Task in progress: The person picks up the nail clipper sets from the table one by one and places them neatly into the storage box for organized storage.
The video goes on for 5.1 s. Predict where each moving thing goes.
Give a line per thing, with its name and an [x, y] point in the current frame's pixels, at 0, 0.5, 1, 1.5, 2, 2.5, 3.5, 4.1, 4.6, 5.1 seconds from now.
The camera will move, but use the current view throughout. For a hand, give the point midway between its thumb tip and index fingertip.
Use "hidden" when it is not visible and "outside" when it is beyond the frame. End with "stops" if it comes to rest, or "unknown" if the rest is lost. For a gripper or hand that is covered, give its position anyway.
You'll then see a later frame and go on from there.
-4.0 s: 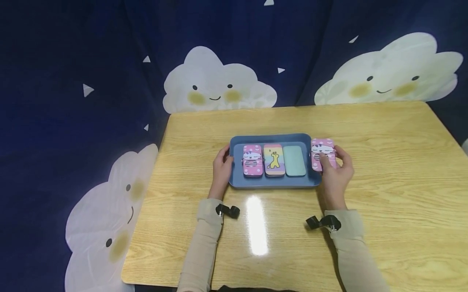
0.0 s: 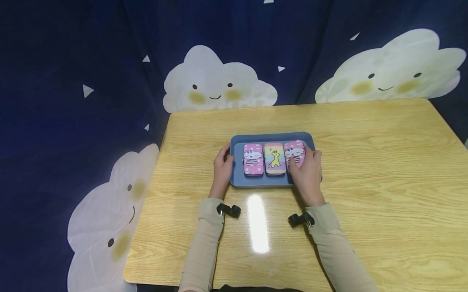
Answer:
blue plastic storage tray: [275, 160] [275, 160] [275, 160] [275, 160] [275, 160] [274, 160] [276, 153] stops
left hand: [233, 150] [233, 149] [233, 149] [233, 149] [233, 150] [233, 149] [236, 143] stops
right hand: [301, 152] [301, 154] [301, 153] [316, 147] [319, 150] [317, 156] [317, 151] [317, 147] stops

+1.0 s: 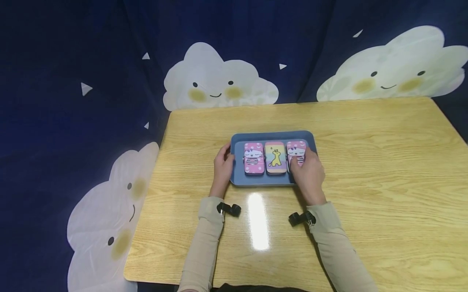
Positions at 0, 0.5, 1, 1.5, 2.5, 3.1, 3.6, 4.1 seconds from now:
blue plastic storage tray: [276, 158] [276, 158] [276, 158] [275, 159] [277, 152] stops
left hand: [234, 148] [234, 148] [234, 148] [233, 148] [236, 142] stops
right hand: [302, 152] [317, 146] [321, 149] [318, 155] [318, 150] [318, 146] stops

